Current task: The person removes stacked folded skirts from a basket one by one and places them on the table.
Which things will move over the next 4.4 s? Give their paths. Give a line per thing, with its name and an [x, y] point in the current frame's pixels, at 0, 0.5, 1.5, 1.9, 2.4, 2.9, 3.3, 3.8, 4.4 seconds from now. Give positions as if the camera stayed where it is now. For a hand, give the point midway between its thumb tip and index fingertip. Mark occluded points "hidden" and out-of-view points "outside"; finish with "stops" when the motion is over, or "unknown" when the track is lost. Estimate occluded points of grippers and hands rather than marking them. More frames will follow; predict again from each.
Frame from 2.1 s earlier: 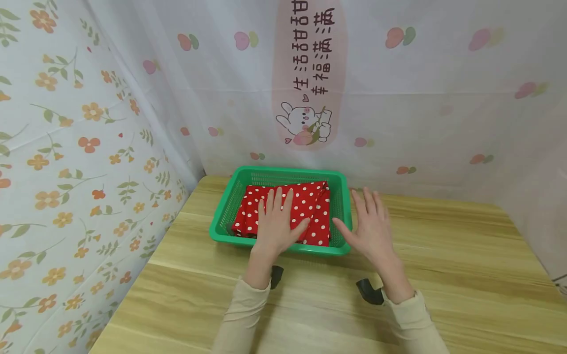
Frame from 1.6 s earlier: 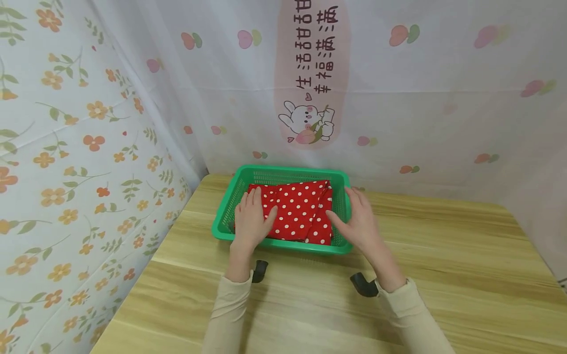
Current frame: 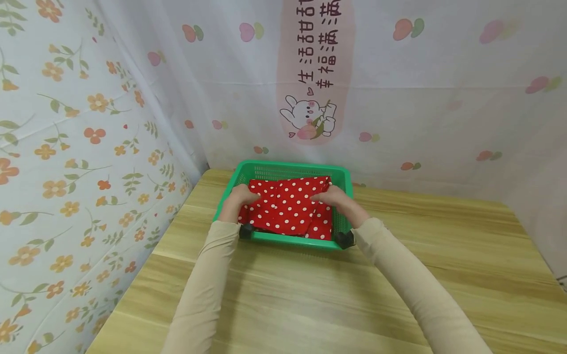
red polka-dot skirt: [287, 206] [286, 207] [284, 206] [283, 205] [285, 201] [294, 192] [307, 190] [329, 191] [360, 195]
left hand: [257, 198] [254, 204] [253, 204] [253, 202] [254, 198] [258, 188] [270, 184] [290, 182] [314, 183]
right hand: [320, 196] [321, 199] [315, 197] [315, 196] [316, 187] [328, 179] [344, 178] [367, 178] [398, 184]

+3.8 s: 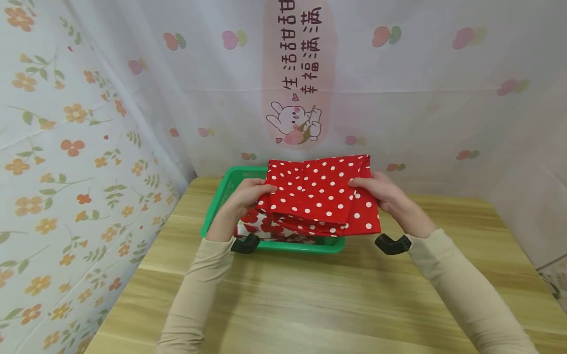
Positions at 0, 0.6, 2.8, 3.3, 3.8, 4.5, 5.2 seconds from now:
red polka-dot skirt: [317, 195] [347, 197] [417, 230] [412, 238] [407, 240] stops
left hand: [278, 187] [302, 187] [378, 221] [374, 229] [367, 236] [378, 230] [371, 207]
right hand: [354, 181] [384, 185] [448, 225] [443, 233] unknown

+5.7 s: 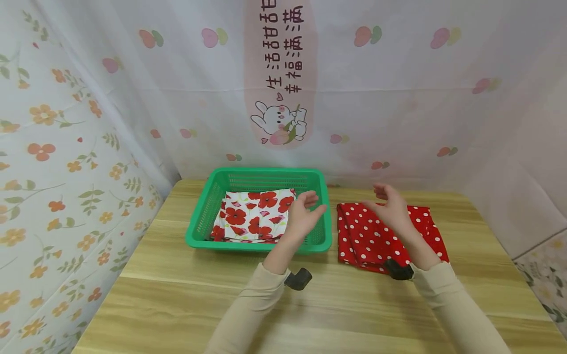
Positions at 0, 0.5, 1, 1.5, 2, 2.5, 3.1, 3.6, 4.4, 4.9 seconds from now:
left hand: [324, 199] [295, 198] [271, 199] [250, 204] [231, 211] [222, 213] [225, 216] [227, 222] [233, 222] [228, 222]
right hand: [373, 194] [342, 190] [324, 189] [306, 193] [292, 198] [288, 200] [285, 204] [286, 204] [286, 210] [284, 214]

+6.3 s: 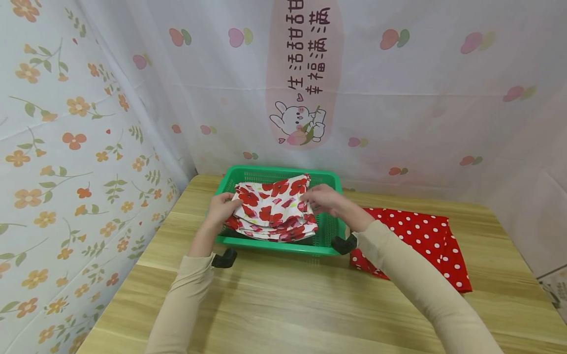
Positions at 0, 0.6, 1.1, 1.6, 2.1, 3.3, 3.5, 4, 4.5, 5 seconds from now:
white skirt with red flowers: [272, 206] [273, 201] [273, 204] [270, 209] [264, 218] [243, 252] [240, 257] [231, 276] [227, 295] [233, 301]
left hand: [243, 200] [240, 194] [239, 196] [234, 203] [226, 212] [205, 243] [201, 248] [188, 265] [184, 286] [192, 296]
right hand: [303, 199] [308, 191] [310, 195] [310, 200] [307, 209] [290, 247] [288, 251] [282, 272] [278, 295] [280, 304]

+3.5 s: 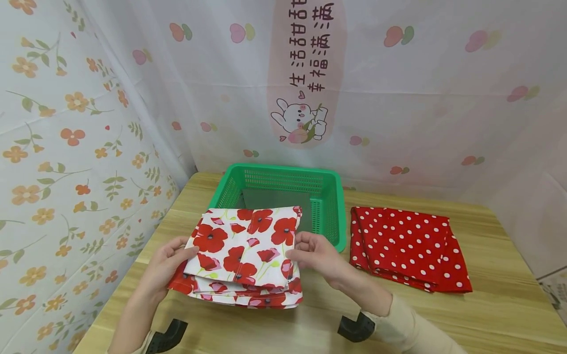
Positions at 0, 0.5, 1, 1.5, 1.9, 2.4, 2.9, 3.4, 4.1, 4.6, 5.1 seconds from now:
white skirt with red flowers: [241, 256] [231, 275] [228, 294] [233, 300] [241, 303] [245, 305] stops
left hand: [201, 247] [188, 264] [184, 285] [192, 294] [206, 296] [209, 299] [206, 308] [207, 308] [215, 268] [233, 240] [248, 213]
right hand: [290, 251] [282, 271] [279, 295] [280, 304] [283, 306] [285, 307] [291, 316] [295, 321] [295, 293] [296, 261] [300, 232]

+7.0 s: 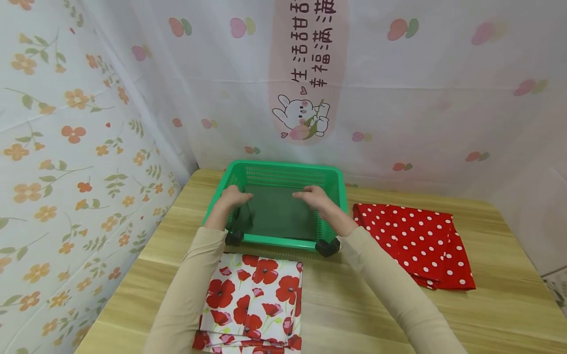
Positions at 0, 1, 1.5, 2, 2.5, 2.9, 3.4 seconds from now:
left hand: [245, 192] [251, 198] [251, 202] [249, 204] [250, 205] [246, 197] [251, 190]
right hand: [303, 191] [313, 194] [309, 199] [310, 204] [309, 202] [302, 198] [307, 188]

